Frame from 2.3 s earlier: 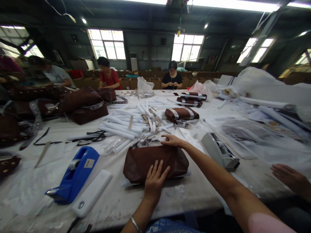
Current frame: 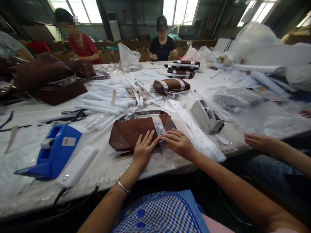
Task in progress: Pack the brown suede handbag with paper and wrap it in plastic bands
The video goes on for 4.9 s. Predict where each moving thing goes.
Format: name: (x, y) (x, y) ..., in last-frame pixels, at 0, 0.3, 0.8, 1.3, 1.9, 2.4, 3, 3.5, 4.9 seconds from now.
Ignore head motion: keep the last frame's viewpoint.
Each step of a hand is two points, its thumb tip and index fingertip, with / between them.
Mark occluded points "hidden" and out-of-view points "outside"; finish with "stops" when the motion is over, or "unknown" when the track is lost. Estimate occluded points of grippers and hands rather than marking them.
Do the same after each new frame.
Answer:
left hand: (151, 144)/(160, 136) (151, 144)/(159, 135) (148, 144)/(155, 133) (151, 145)/(161, 138) (153, 149)/(162, 143) (153, 148)/(162, 142) (154, 149)/(163, 142) (154, 150)/(161, 144) (148, 148)/(162, 138)
right hand: (166, 145)/(161, 139) (166, 142)/(162, 142) (167, 131)/(163, 131) (168, 144)/(162, 144) (175, 173)/(170, 158) (174, 160)/(166, 159) (172, 154)/(165, 154) (165, 134)/(159, 134) (218, 114)/(216, 118)

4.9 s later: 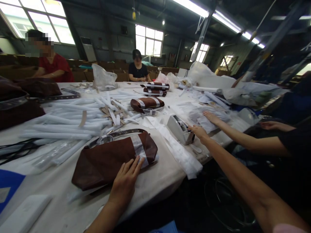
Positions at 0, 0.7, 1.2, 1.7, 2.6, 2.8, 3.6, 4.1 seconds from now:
clear plastic band: (139, 151) (141, 150) (139, 151) (133, 153) (131, 154) (135, 163) (130, 153) (130, 153)
left hand: (127, 175)/(142, 159) (128, 175)/(143, 159) (128, 175)/(142, 159) (130, 175)/(141, 160) (130, 174)/(141, 160) (131, 174)/(141, 159) (99, 185)/(110, 170) (100, 185)/(104, 167)
right hand: (188, 126)/(188, 130) (197, 134)/(197, 136) (200, 142)/(199, 140) (151, 160)/(152, 160) (137, 126)/(140, 125) (133, 146)/(128, 137) (136, 170)/(137, 180) (122, 170)/(123, 167)

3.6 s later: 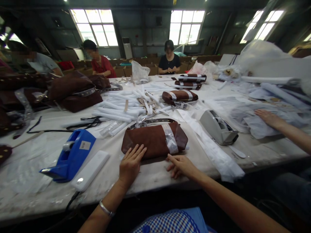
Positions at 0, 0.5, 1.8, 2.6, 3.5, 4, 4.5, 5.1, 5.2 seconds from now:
brown suede handbag: (154, 140) (152, 138) (147, 127) (150, 119) (158, 143) (160, 144) (167, 146) (172, 143) (172, 143)
clear plastic band: (170, 138) (170, 138) (160, 115) (159, 108) (187, 140) stops
clear plastic band: hidden hidden (183, 145) (164, 160) (167, 173) (152, 123) (147, 122) (157, 146) (157, 148)
left hand: (138, 157)/(146, 148) (139, 157)/(143, 144) (135, 146)/(135, 133) (134, 141)/(134, 129) (152, 158)/(160, 153) (157, 161)/(164, 155) (160, 163)/(167, 157) (157, 163)/(158, 157) (156, 163)/(156, 156)
right hand: (168, 154)/(167, 163) (158, 150)/(157, 148) (189, 165)/(187, 168) (149, 139)/(146, 135) (150, 129)/(153, 130) (150, 130)/(154, 130) (147, 125)/(146, 116) (167, 157)/(160, 158) (167, 161)/(160, 161)

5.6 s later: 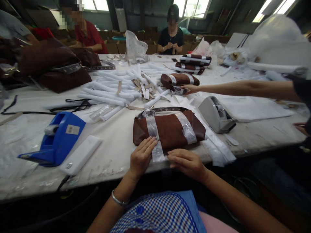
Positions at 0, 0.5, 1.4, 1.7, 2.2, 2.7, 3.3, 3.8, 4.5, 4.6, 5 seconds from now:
clear plastic band: (154, 133) (154, 137) (152, 127) (152, 127) (152, 132) (152, 128) (152, 126) (153, 129) stops
left hand: (149, 149)/(158, 141) (149, 146)/(158, 138) (149, 145)/(156, 137) (149, 145)/(156, 137) (149, 145)/(154, 135) (149, 146)/(157, 138) (149, 147)/(157, 139) (150, 148)/(156, 140) (151, 147)/(158, 140) (151, 147)/(157, 140) (152, 147)/(157, 143)
right hand: (171, 166)/(167, 159) (168, 172)/(159, 171) (161, 149)/(153, 150) (160, 156)/(154, 148) (160, 151)/(153, 151) (162, 167)/(158, 163) (160, 146)/(156, 143) (166, 165)/(161, 158) (164, 177)/(156, 175) (164, 177)/(155, 176) (165, 153)/(156, 153)

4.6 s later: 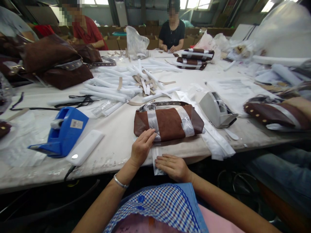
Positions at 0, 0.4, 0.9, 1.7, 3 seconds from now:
left hand: (151, 140)/(157, 134) (153, 141)/(157, 137) (149, 146)/(156, 142) (148, 144)/(156, 133) (148, 142)/(158, 132)
right hand: (163, 168)/(155, 167) (165, 146)/(155, 145) (158, 130)/(152, 130) (190, 110)/(188, 105) (240, 123)/(235, 129)

